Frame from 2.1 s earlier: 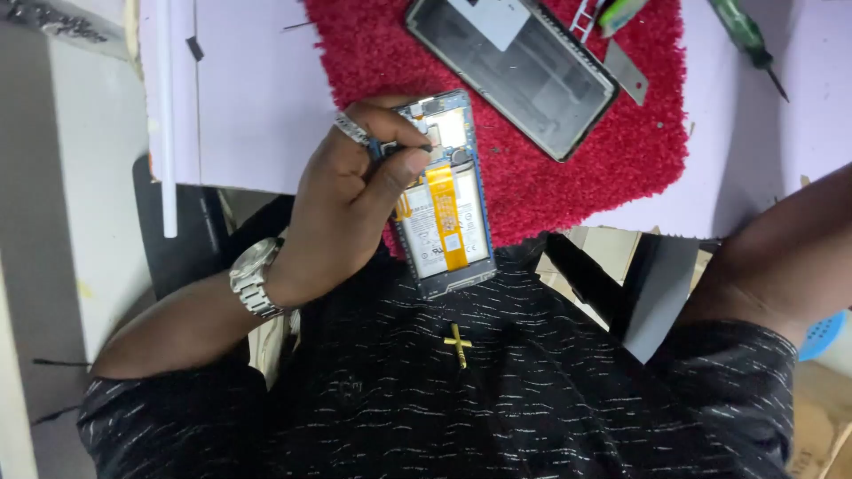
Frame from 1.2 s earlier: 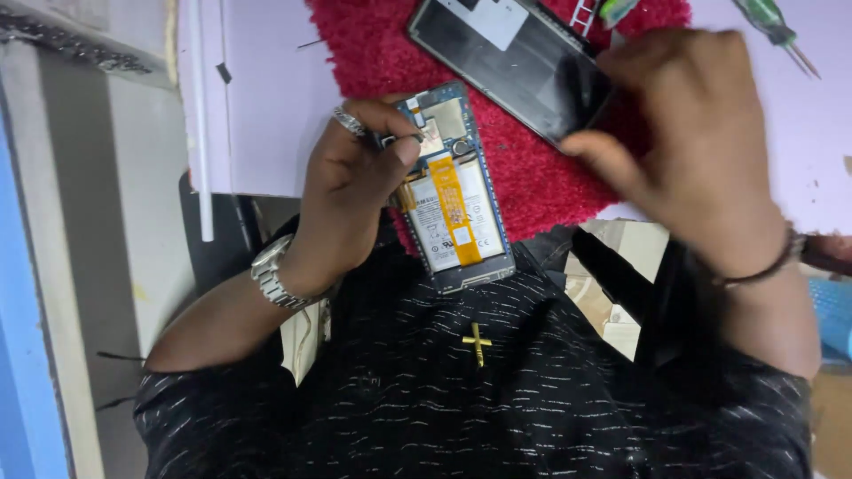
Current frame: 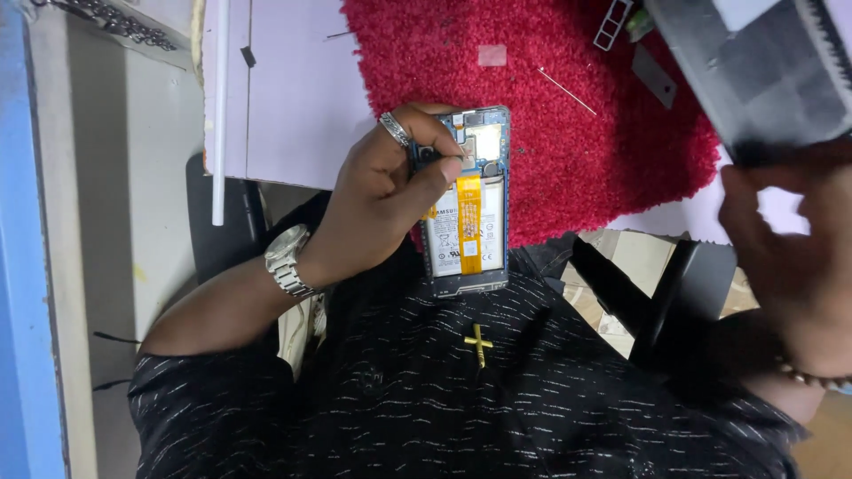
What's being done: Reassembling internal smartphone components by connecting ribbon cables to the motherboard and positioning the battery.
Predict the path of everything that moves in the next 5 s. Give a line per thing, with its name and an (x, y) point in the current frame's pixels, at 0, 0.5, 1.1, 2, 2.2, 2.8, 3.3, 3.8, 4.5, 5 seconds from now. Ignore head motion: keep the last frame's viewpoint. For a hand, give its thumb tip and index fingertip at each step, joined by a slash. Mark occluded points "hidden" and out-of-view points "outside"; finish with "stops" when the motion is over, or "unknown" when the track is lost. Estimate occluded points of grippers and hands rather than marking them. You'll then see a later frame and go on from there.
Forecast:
opened smartphone with exposed battery: (463, 202) (462, 202) (453, 201) (439, 201) (433, 202) (432, 197) (433, 194) (433, 194) (433, 193) (428, 189)
black phone back cover: (759, 60) (545, 30) (542, 3) stops
thin metal needle: (567, 90) (567, 90) (567, 90) (473, 87) (485, 82) (479, 95) (479, 96) (480, 97) (487, 122) (523, 40)
tiny phone camera module: (461, 158) (462, 155) (460, 149) (456, 145) (459, 147) (454, 152) (457, 153) (453, 152) (451, 151) (483, 100)
left hand: (454, 165)/(450, 158) (455, 163)/(450, 153) (452, 160)/(447, 152) (440, 156)/(444, 141) (436, 158)/(441, 142) (436, 160)/(444, 140) (435, 160)/(451, 142) (431, 156)/(449, 137) (438, 165)/(442, 138) (428, 150)/(414, 75)
right hand: (719, 179)/(733, 195) (566, 109)/(601, 118) (562, 107)/(583, 99) (477, 138)/(468, 125) (476, 147)/(486, 121) (473, 144)/(489, 131) (473, 147)/(489, 131) (474, 146)/(489, 132) (465, 148)/(479, 148) (496, 89)/(522, 87)

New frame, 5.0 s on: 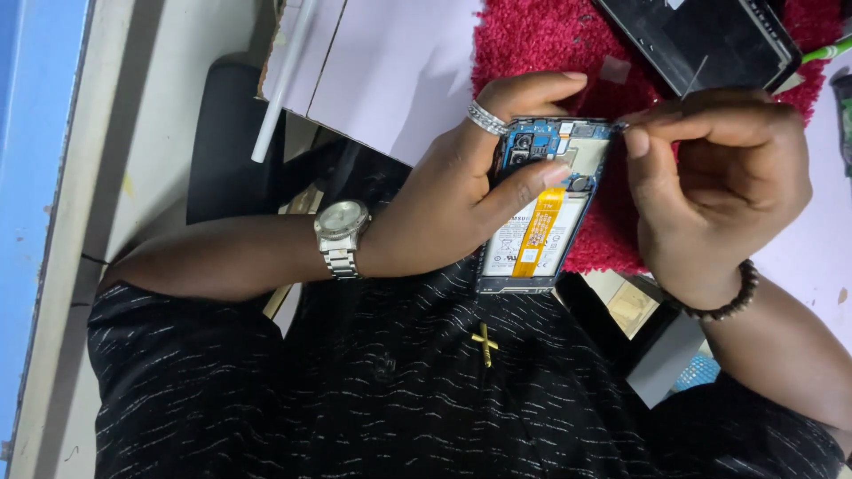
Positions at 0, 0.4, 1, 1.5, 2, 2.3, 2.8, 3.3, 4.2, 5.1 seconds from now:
thin metal needle: (694, 80) (611, 109) (605, 116) (597, 136) (594, 129) (584, 129) (586, 130) (624, 119) (569, 101) (567, 109)
tiny phone camera module: (620, 126) (562, 146) (566, 148) (561, 148) (556, 149) (550, 152) hidden hidden hidden hidden
left hand: (560, 168)/(572, 82) (531, 132)/(556, 93) (545, 157)/(559, 113) (543, 154)/(560, 117) (525, 139)/(556, 109) (534, 151)/(554, 116) (534, 150)/(558, 120) (536, 154)/(553, 119) (540, 160)/(553, 124) (539, 158)/(551, 128)
right hand: (641, 120)/(673, 129) (575, 148)/(587, 155) (570, 152)/(588, 156) (572, 158)/(578, 151) (579, 145)/(583, 155) (560, 154)/(570, 160) (563, 154)/(575, 159) (584, 167)/(599, 154) (554, 157)/(567, 114) (556, 149)/(574, 128)

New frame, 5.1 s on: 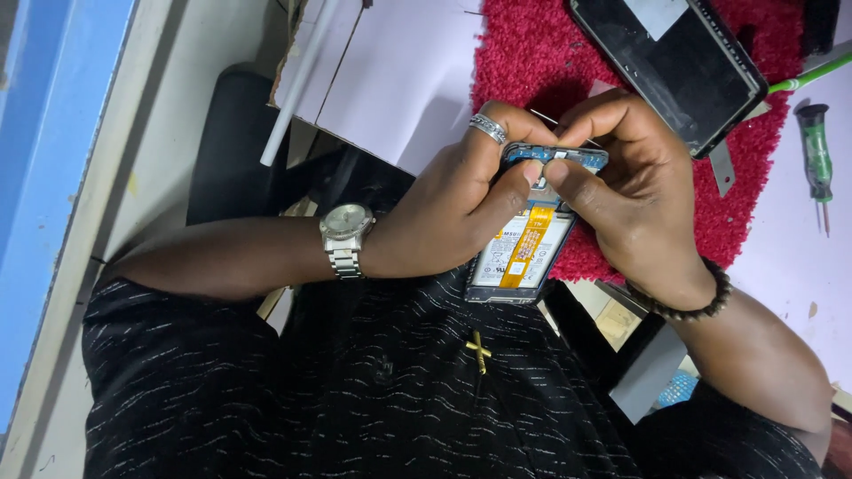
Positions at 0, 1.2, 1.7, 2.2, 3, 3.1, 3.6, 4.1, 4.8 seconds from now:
thin metal needle: (558, 125) hidden hidden hidden (589, 157) (587, 157) (588, 175) stops
left hand: (533, 168)/(543, 142) (532, 169)/(548, 126) stops
right hand: (548, 161)/(564, 142) (624, 134)/(606, 143) (621, 132)/(592, 151) (620, 138)/(591, 148) (604, 142)/(621, 144) (603, 145)/(619, 148) (593, 167)/(605, 169) (600, 164)/(611, 172) (599, 157)/(608, 168)

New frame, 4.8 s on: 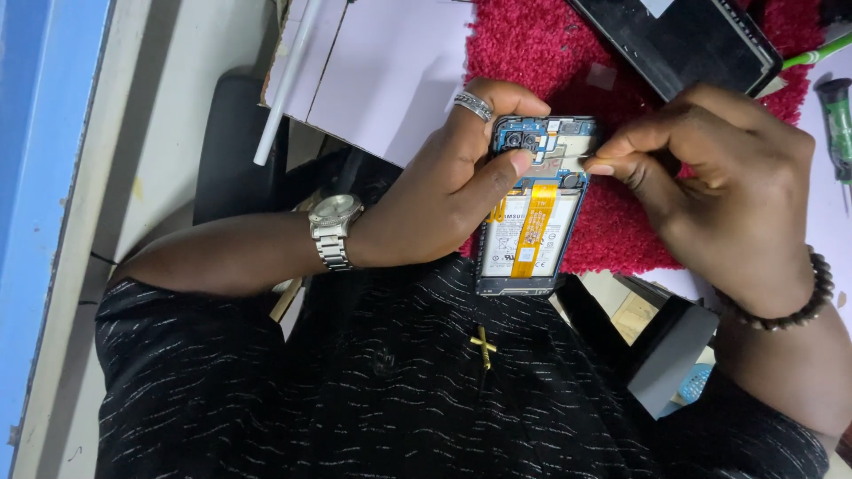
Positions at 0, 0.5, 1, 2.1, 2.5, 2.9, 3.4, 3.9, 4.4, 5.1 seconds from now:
thin metal needle: (584, 157) (578, 167) (587, 159) (577, 167) (577, 161) (577, 155) (577, 148) (566, 152) stops
right hand: (593, 144)/(602, 154) (591, 153)/(639, 190) (593, 152)/(602, 157) (584, 164)/(592, 167) (604, 165)/(638, 92) (621, 147)/(618, 147) (578, 143)/(615, 142) (567, 148)/(593, 145) stops

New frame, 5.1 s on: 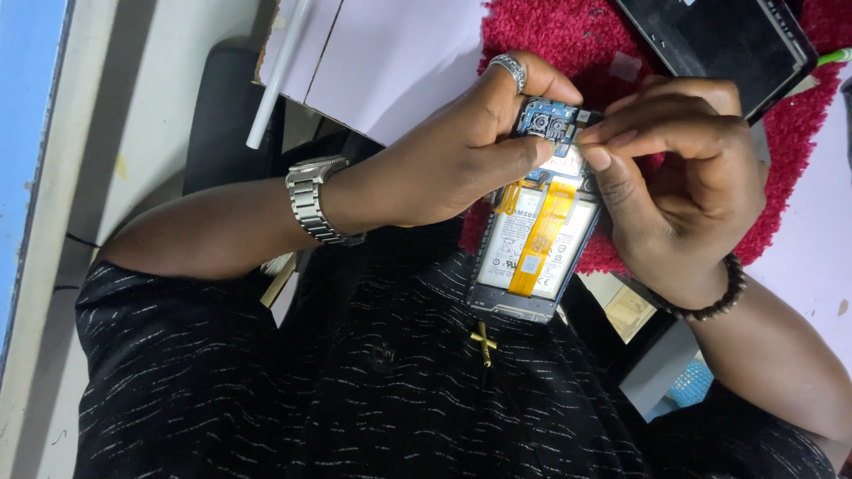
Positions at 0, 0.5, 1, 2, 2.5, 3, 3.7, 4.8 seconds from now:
right hand: (591, 140)/(614, 142) (588, 144)/(613, 147) (588, 143)/(615, 147) (589, 140)/(625, 142) (590, 140)/(629, 143) (598, 142)/(637, 144) (593, 141)/(625, 143) (592, 144)/(620, 145)

